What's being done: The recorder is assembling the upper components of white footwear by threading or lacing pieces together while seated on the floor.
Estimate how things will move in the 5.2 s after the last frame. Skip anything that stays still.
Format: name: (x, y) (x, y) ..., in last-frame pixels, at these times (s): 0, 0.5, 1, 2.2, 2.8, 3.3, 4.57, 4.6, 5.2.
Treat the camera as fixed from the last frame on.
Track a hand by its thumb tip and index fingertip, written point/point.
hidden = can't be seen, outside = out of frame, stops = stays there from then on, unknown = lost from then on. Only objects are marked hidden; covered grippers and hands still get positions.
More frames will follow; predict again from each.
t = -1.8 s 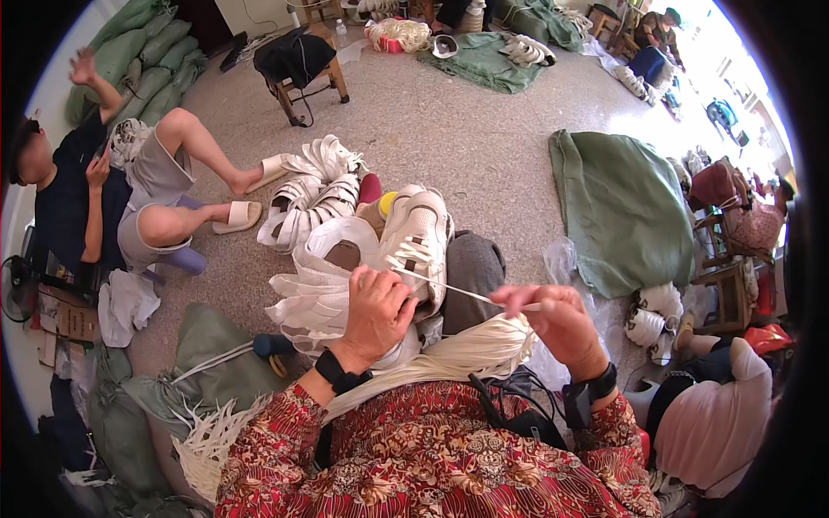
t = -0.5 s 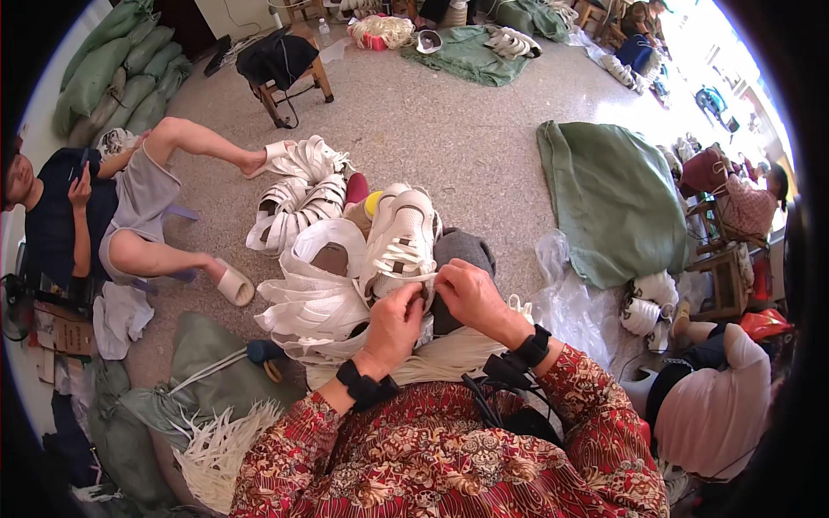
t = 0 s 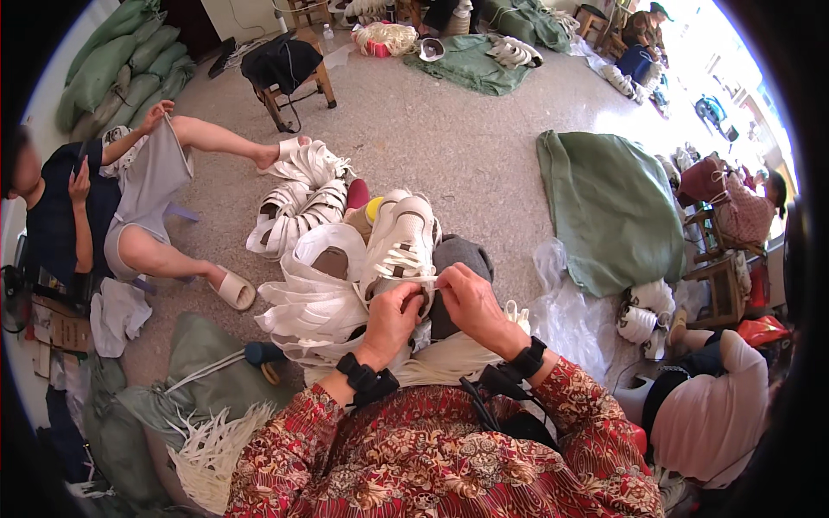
white shoelace: (404, 268) (400, 272) (399, 269) (399, 278) (395, 278) (385, 277) (400, 262) stops
left hand: (419, 295)/(423, 289) (371, 320)/(371, 320) (384, 323)/(381, 322) (365, 315)/(362, 313) (324, 297)/(325, 292) (261, 272)/(265, 264) (351, 276)/(356, 263) (352, 275)/(358, 264) (361, 268)/(360, 266)
right hand: (443, 291)/(441, 288) (431, 300)/(433, 289) (435, 283)/(430, 275) (427, 300)/(436, 293) (437, 270)/(438, 273) (428, 296)/(433, 270) (431, 248)/(424, 246) (439, 246)/(431, 246) (489, 236)/(474, 242)

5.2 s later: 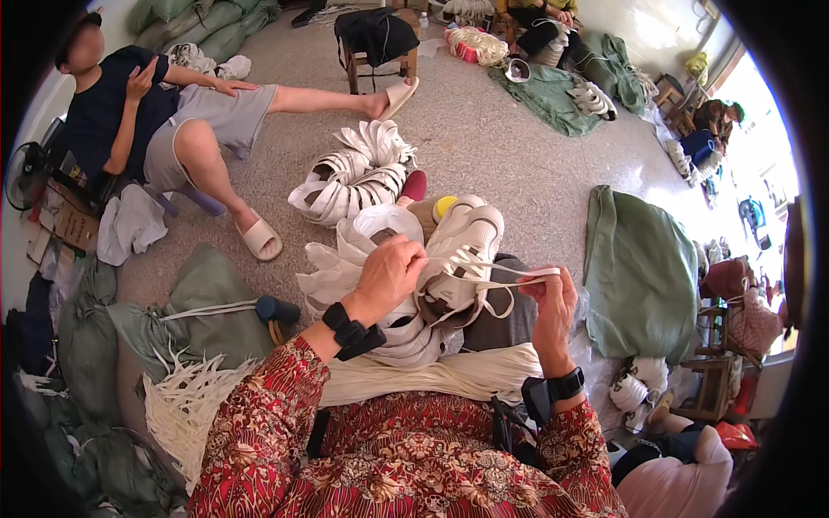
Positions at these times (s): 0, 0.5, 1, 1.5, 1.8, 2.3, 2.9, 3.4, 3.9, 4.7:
white shoelace: (469, 269) (476, 267) (437, 261) (461, 258) (464, 272) (468, 279) (455, 268) (459, 274) stops
left hand: (423, 259)/(421, 257) (436, 261)/(433, 265) (431, 277)/(429, 271) (431, 274)/(430, 272) (433, 279)/(430, 274) (430, 254)/(430, 250) (423, 256)/(425, 258) (424, 262)/(422, 262) (461, 312)/(457, 304) (415, 326)/(413, 322)
right hand: (553, 269)/(537, 270) (553, 262)/(544, 259) (463, 243)/(461, 223) (444, 282)/(449, 281) (487, 311)/(493, 315) (527, 326)/(529, 324) (469, 306)/(472, 297) (480, 313)/(484, 306) (492, 312)/(499, 309) (484, 284)/(487, 286)

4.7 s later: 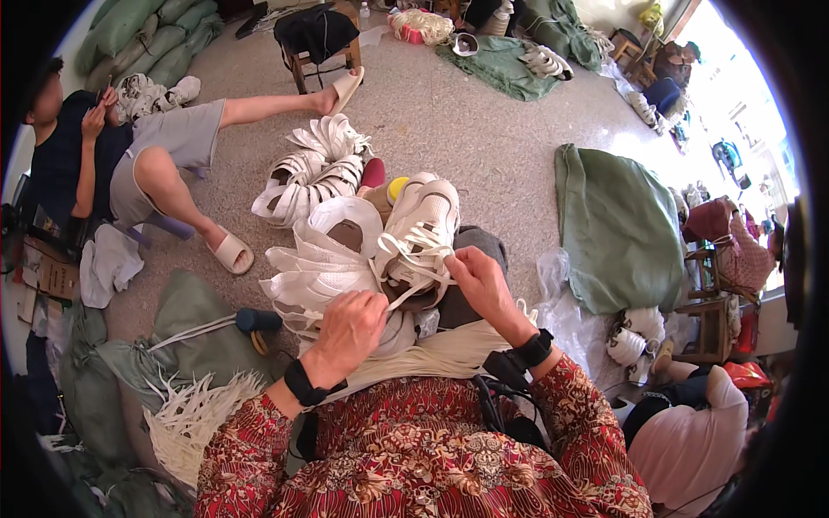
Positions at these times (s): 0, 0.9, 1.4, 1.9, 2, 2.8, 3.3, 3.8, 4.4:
left hand: (382, 313)/(379, 310) (335, 293)/(335, 288) (342, 296)/(344, 288) (416, 292)/(412, 286) (412, 292)/(407, 283) (394, 303)/(397, 297) (395, 298)/(395, 290) (417, 299)/(414, 286) (410, 289)/(406, 288)
right hand: (446, 259)/(450, 262) (480, 292)/(483, 293) (482, 264)/(474, 274) (446, 269)/(448, 283) (443, 267)/(447, 283) (445, 276)/(446, 270) (460, 283)/(458, 273) (445, 269)/(444, 269) (453, 287)/(452, 292)

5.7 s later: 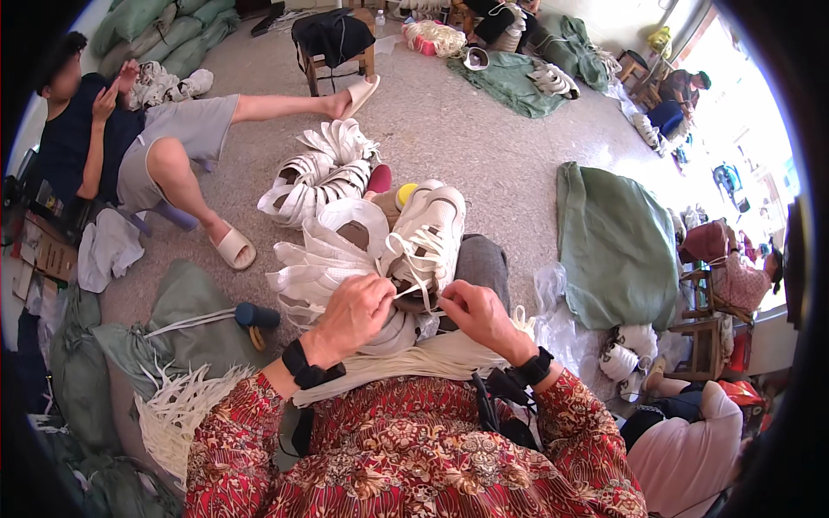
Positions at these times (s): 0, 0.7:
right hand: (443, 301)/(450, 299) (433, 293)/(425, 289)

